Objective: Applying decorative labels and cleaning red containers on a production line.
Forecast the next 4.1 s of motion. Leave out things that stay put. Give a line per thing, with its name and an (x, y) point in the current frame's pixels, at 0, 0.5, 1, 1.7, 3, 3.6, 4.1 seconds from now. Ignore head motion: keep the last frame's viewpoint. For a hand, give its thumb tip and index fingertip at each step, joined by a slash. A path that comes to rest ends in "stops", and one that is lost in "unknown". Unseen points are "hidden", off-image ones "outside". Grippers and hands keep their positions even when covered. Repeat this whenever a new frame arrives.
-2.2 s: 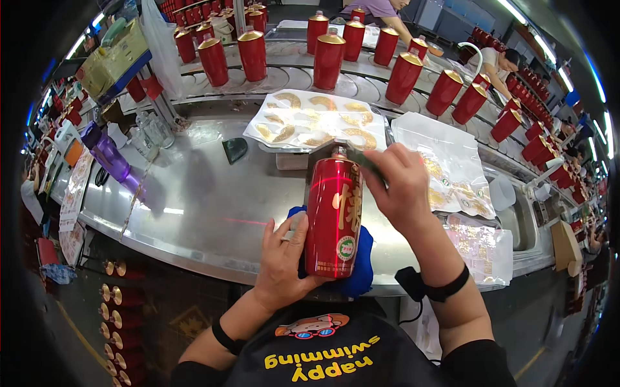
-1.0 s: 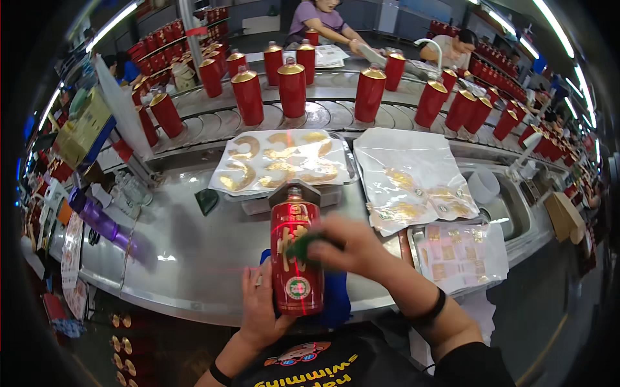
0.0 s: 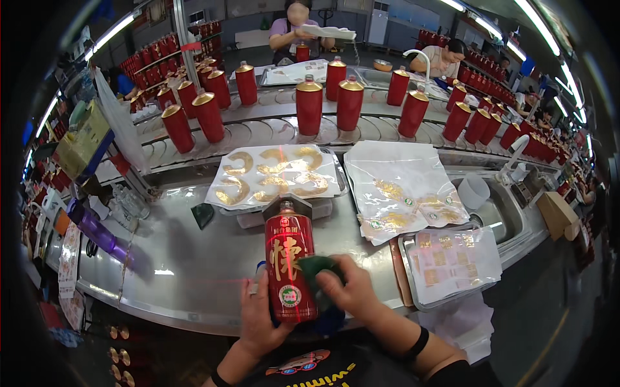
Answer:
dark green scraper: (317, 271) (321, 271) (294, 302) (281, 260) (321, 294) (319, 302) (323, 299)
left hand: (303, 320)/(263, 273) (303, 319)/(264, 273) (304, 319)/(268, 273) (303, 320)/(267, 272) (288, 319)/(256, 270) (299, 321)/(265, 273) (294, 333)/(282, 298)
right hand: (322, 282)/(327, 263) (326, 278)/(330, 263) (300, 293)/(291, 279) (290, 266)/(286, 248) (324, 297)/(326, 288) (319, 309)/(323, 297) (320, 300)/(324, 292)

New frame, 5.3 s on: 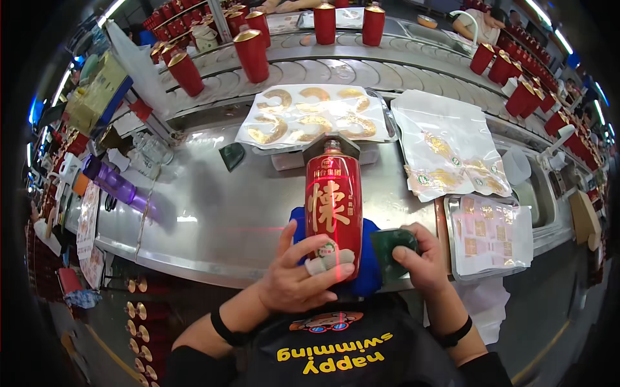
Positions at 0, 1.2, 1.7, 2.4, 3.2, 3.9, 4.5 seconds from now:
dark green scraper: (392, 252) hidden hidden hidden hidden (466, 246) (474, 237)
clear decal with square gold seal: hidden hidden hidden (535, 203) (540, 205) (435, 172) (383, 173)
clear decal with small gold text: hidden hidden hidden hidden (539, 208) (427, 247) (436, 239)
left hand: (337, 292)/(346, 262) (329, 272)/(299, 212) (326, 269)/(292, 212) (329, 268)/(294, 209) (399, 245)/(407, 191) (434, 204)/(439, 200) (392, 197)/(399, 193)
right hand: (387, 251)/(387, 241) (528, 229)/(520, 220) (523, 215)/(523, 211) (538, 201)/(541, 201) (548, 206)/(551, 205) (441, 252)/(447, 230) (462, 243)/(464, 246)

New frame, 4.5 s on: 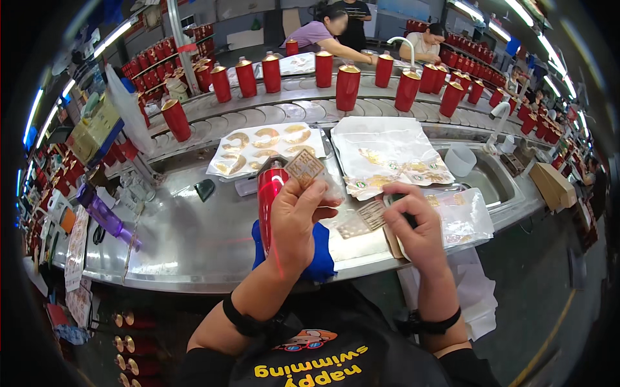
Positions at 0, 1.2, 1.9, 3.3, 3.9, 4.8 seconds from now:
red bottle with gold top and gold lettering: (271, 205) (271, 205) (290, 225) (284, 222) (280, 222) (279, 221)
dark green scraper: (400, 207) (401, 151) hidden (304, 194) (300, 197) (297, 195)
clear decal with square gold seal: (306, 168) hidden hidden (280, 200) stops
clear decal with small gold text: (366, 217) (375, 170) (374, 156) hidden hidden hidden
left hand: (316, 184)/(322, 182) (327, 231)/(331, 224) (293, 277)/(262, 227) (272, 196)/(260, 186) (271, 199)/(258, 187) (270, 204)/(256, 187)
right hand: (390, 214)/(394, 217) (384, 159)/(389, 159) (385, 152)/(388, 149) (289, 217)/(284, 189) (284, 222)/(280, 192) (283, 221)/(279, 191)

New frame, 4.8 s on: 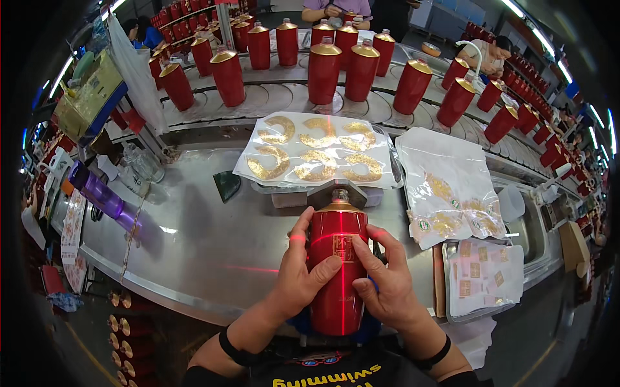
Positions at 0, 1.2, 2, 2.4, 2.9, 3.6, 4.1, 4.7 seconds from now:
dark green scraper: (377, 252) (381, 238) (365, 283) (401, 262) (345, 297) (386, 222) (339, 316) (473, 131)
clear decal with square gold seal: (345, 248) (350, 247) (350, 248) (350, 247) (357, 244) (350, 244) (351, 245) (343, 254)
left hand: (340, 260)/(312, 212) (350, 274)/(311, 215) (317, 301)/(289, 237) (349, 342)/(352, 289) (342, 325)/(316, 272) (341, 327)/(313, 271) (341, 327)/(312, 270) (321, 207)/(326, 203)
right hand: (349, 281)/(353, 240) (379, 255)/(377, 220) (366, 293)/(367, 285) (397, 271)/(400, 263) (356, 282)/(363, 274) (373, 240)/(387, 235) (364, 309)/(361, 304) (474, 131)/(466, 118)

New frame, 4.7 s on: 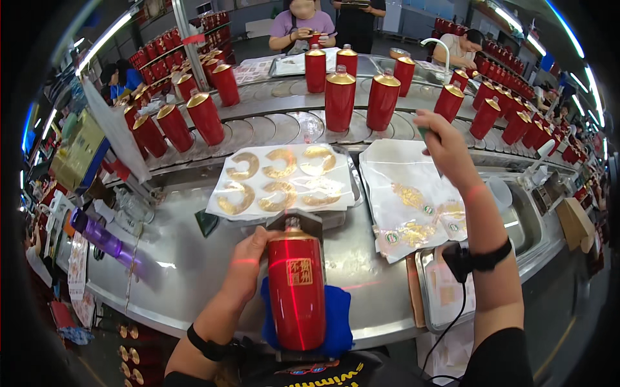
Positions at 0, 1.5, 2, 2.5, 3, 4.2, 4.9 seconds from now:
red bottle with gold top and gold lettering: (296, 288) outside outside outside hidden hidden hidden
dark green scraper: (423, 132) hidden hidden hidden (189, 273) hidden hidden
plain red bottle with gold top: hidden hidden hidden (369, 91) (179, 306) (188, 302) (191, 303)
left hand: (270, 232)/(282, 228) outside outside outside (190, 348)/(147, 295) (167, 300)/(162, 274) (164, 291)/(165, 276)
right hand: (424, 131)/(414, 120) (318, 243)/(319, 229) (316, 213)/(322, 200) (367, 45)/(371, 38) (176, 281)/(166, 263) (273, 306)/(265, 286) (281, 315)/(273, 299)

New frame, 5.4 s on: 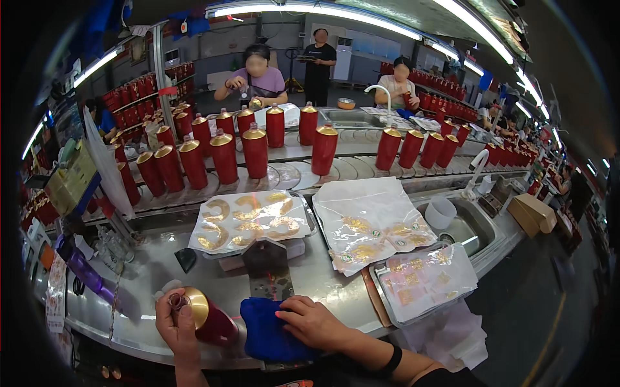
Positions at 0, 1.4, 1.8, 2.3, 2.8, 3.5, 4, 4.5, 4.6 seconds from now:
plain red bottle with gold top: (205, 317) (203, 318) (201, 318) (201, 317) (199, 316) (186, 295) (188, 292) (196, 299) (201, 300)
left hand: (182, 308)/(180, 292) (181, 310)/(178, 295) (186, 322)/(170, 293) (214, 336)/(158, 301) (210, 336)/(162, 302) (152, 278)/(177, 266) (152, 275)/(179, 264) (217, 308)/(171, 287) (227, 316)/(175, 293)
right hand: (286, 328)/(279, 314) (286, 329)/(279, 314) (286, 329)/(279, 315) (286, 330)/(278, 314) (284, 329)/(277, 315) (292, 323)/(280, 309) (291, 322)/(280, 307) (292, 322)/(281, 308) (302, 309)/(289, 296)

